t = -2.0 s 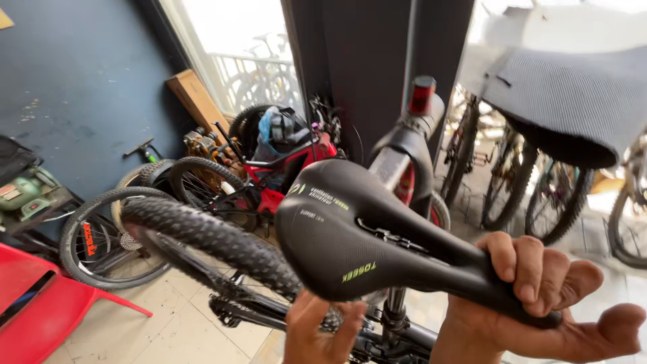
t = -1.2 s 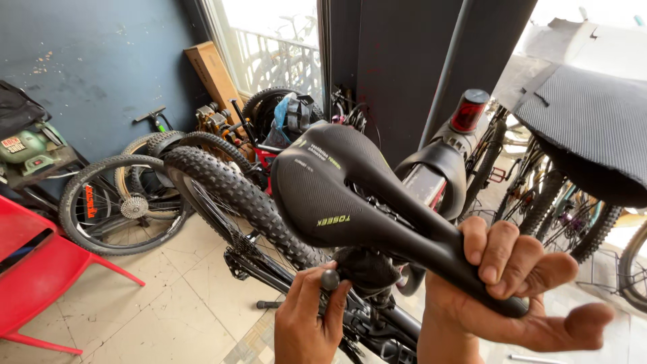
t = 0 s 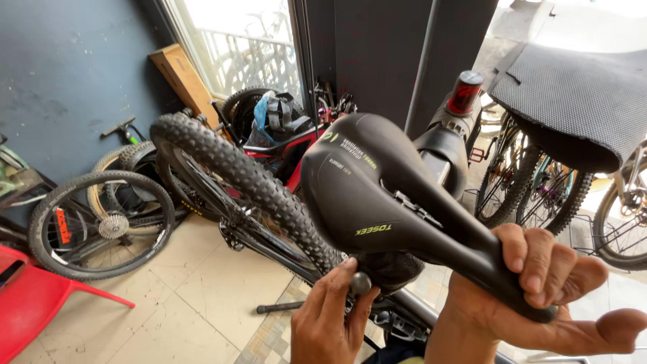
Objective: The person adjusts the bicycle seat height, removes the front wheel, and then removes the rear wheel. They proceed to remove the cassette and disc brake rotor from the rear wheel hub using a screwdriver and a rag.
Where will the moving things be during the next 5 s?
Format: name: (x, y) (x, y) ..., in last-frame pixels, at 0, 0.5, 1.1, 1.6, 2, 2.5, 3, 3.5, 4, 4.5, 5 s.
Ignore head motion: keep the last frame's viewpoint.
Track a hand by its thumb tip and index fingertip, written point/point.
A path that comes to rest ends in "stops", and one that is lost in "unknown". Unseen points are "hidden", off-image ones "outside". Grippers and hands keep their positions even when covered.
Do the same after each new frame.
black mountain bike: (394, 313) (383, 311) (382, 302) (388, 305) (384, 309) (385, 306) (387, 309) (387, 308) (387, 304) stops
metal clamp handle with ball ends: (360, 284) (353, 287) (350, 265) (347, 269) (343, 263) (358, 269) (353, 268) (348, 265) stops
left hand: (375, 292)/(350, 265) (397, 329)/(366, 280) (340, 318)/(317, 244) (403, 348)/(371, 276) (347, 326)/(334, 250) (341, 342)/(346, 256) (366, 358)/(369, 270) (370, 347)/(379, 272) (343, 330)/(363, 258) (353, 337)/(360, 264) (335, 307)/(347, 258)
right hand: (637, 333)/(549, 313) (624, 320)/(540, 301) (639, 287)/(549, 271) (634, 277)/(547, 264) outside/(565, 260) (627, 272)/(586, 232) (641, 274)/(557, 260) (646, 278)/(561, 263) outside/(561, 259) outside/(560, 263) (643, 284)/(558, 263)

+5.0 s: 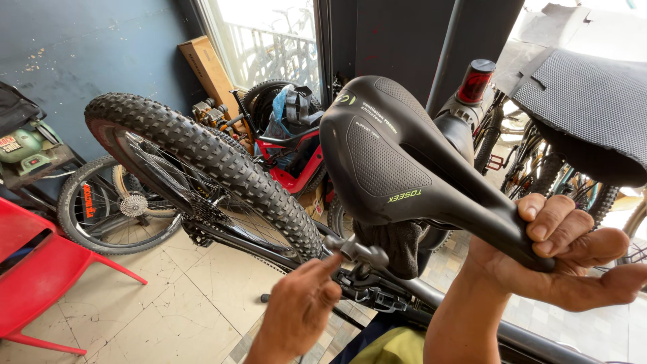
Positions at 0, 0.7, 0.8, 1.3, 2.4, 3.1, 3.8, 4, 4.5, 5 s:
black mountain bike: (384, 293) (381, 292) (382, 293) (385, 295) (386, 301) (393, 308) (402, 318) (412, 320) (402, 309) (392, 330)
metal clamp handle with ball ends: (354, 250) (349, 251) (348, 246) (347, 245) (361, 263) (377, 255) (371, 268) (372, 263) (373, 293) (345, 263)
left hand: (336, 290)/(351, 247) (351, 273)/(346, 239) (346, 265)/(332, 220) (346, 272)/(341, 251) (344, 234)/(352, 225) (375, 255)/(371, 228) (408, 262)/(391, 256) (409, 264)/(385, 245) (366, 251)/(364, 249) (397, 239)/(385, 233)
right hand: (644, 291)/(559, 265) (632, 304)/(582, 266) (634, 303)/(584, 265) (643, 292)/(565, 266) outside/(566, 281) (630, 319)/(580, 282) (605, 286)/(575, 276) (618, 279)/(593, 282) outside/(615, 308) (637, 263)/(584, 274)

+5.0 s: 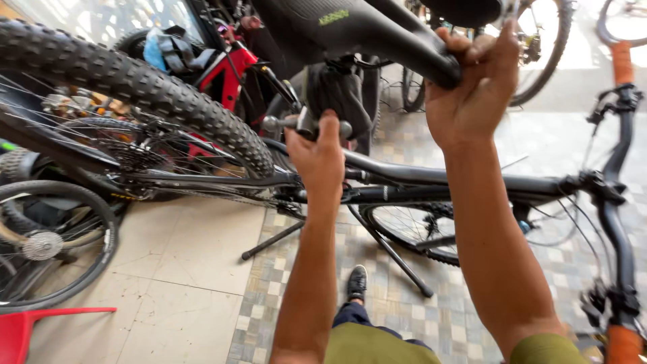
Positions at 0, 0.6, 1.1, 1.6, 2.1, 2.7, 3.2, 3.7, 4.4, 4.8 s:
black mountain bike: (364, 187) (323, 226) (293, 251) (278, 259) (271, 261) (300, 230) (340, 232) (333, 224) (290, 216) (258, 222)
metal clamp handle with ball ends: (306, 125) (259, 187) (138, 243) (145, 239) (146, 242) (211, 222) stops
red and black bike repair stand: (354, 152) (354, 152) (354, 152) (354, 152) (354, 152) (354, 152) (333, 142) (355, 120) (333, 124) (306, 134)
left hand: (336, 114)/(323, 116) (297, 178)/(276, 150) (224, 180)/(244, 208) (232, 190)/(240, 195) (247, 205)/(231, 203) (217, 245)/(207, 234) (248, 242)/(240, 223) (252, 237)/(230, 234) (208, 236)/(188, 233) (170, 237)/(151, 236)
right hand: (517, 25)/(485, 57) (373, 121)/(410, 83) (323, 177)/(358, 129) (305, 187)/(341, 147) (313, 189)/(347, 146) (360, 225)/(388, 209) (342, 220)/(367, 219) (355, 206)/(373, 212) (298, 202)/(313, 205) (258, 198)/(276, 207)

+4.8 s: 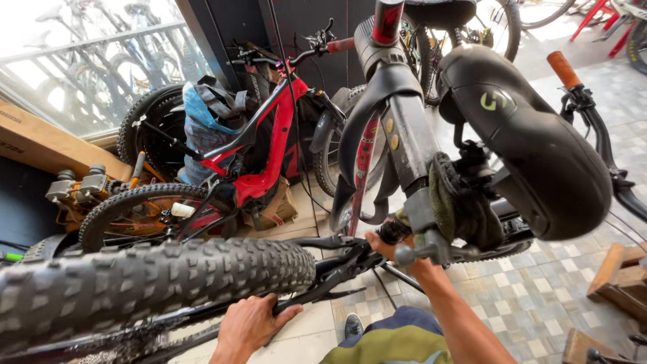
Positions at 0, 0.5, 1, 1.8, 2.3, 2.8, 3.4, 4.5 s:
black mountain bike: (364, 258) (371, 295) (372, 324) outside stops
front wheel with knobby tire: (480, 243) (480, 243) (480, 243) (480, 243) outside outside outside outside
red and black bike repair stand: (364, 162) outside stops
left hand: (300, 306)/(267, 316) (311, 334)/(280, 334) (303, 356)/(280, 337) outside outside outside outside outside
right hand: (370, 230)/(390, 233) (384, 272)/(406, 246) outside outside outside outside outside outside

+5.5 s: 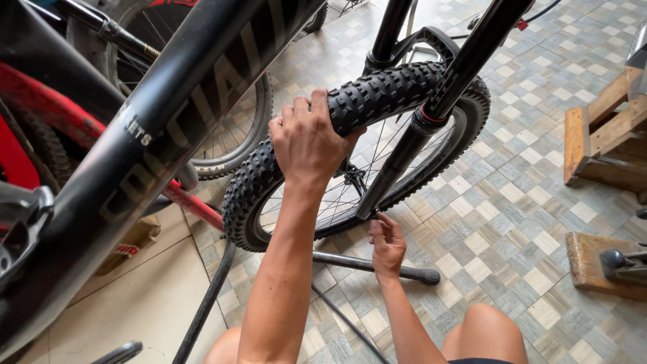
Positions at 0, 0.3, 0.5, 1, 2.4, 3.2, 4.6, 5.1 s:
front wheel with knobby tire: (354, 160) (358, 163) (357, 163) (355, 169) (358, 164) (365, 160) (364, 164) (390, 146)
black thru-axle with lever: (372, 212) (376, 215) (379, 212) (377, 215) (374, 214) (375, 215) (468, 177) (500, 82)
left hand: (369, 127)/(321, 99) (369, 128)/(325, 98) (368, 128)/(323, 96) (369, 128)/(321, 102) (369, 123)/(318, 97) (375, 123)/(326, 94) (365, 150)/(327, 80) (367, 143)/(338, 104)
right hand: (377, 227)/(379, 219) (374, 229)/(372, 226) (402, 212)/(398, 209) (391, 226)/(390, 216) (385, 228)/(386, 215) (377, 238)/(374, 222) (478, 180)/(464, 182) (475, 96)/(463, 85)

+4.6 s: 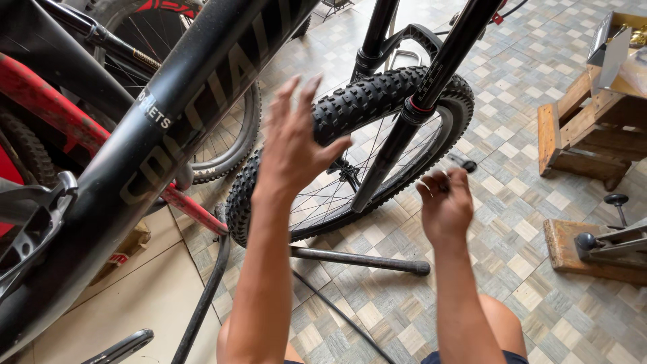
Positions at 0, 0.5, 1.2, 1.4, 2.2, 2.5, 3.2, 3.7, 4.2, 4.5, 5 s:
front wheel with knobby tire: (349, 160) (375, 142) (463, 128) (481, 126) (507, 116) (479, 92) (358, 278) outside outside outside outside
black thru-axle with lever: (453, 170) (477, 78) (536, 25) (605, 30) (619, 21) (491, 79) (421, 200) outside hidden hidden hidden
left hand: (351, 147)/(311, 81) (353, 140)/(324, 103) (358, 162)/(357, 155) (433, 186)/(423, 160) (532, 201)/(485, 152) (509, 119)/(470, 80) (356, 263)/(358, 235) outside outside outside outside
right hand: (463, 173)/(450, 175) (454, 92)/(444, 82) (532, 29)/(517, 40) (605, 30)/(580, 46) (615, 25)/(589, 39) (488, 80)/(491, 75) (416, 227)/(400, 229) outside unknown

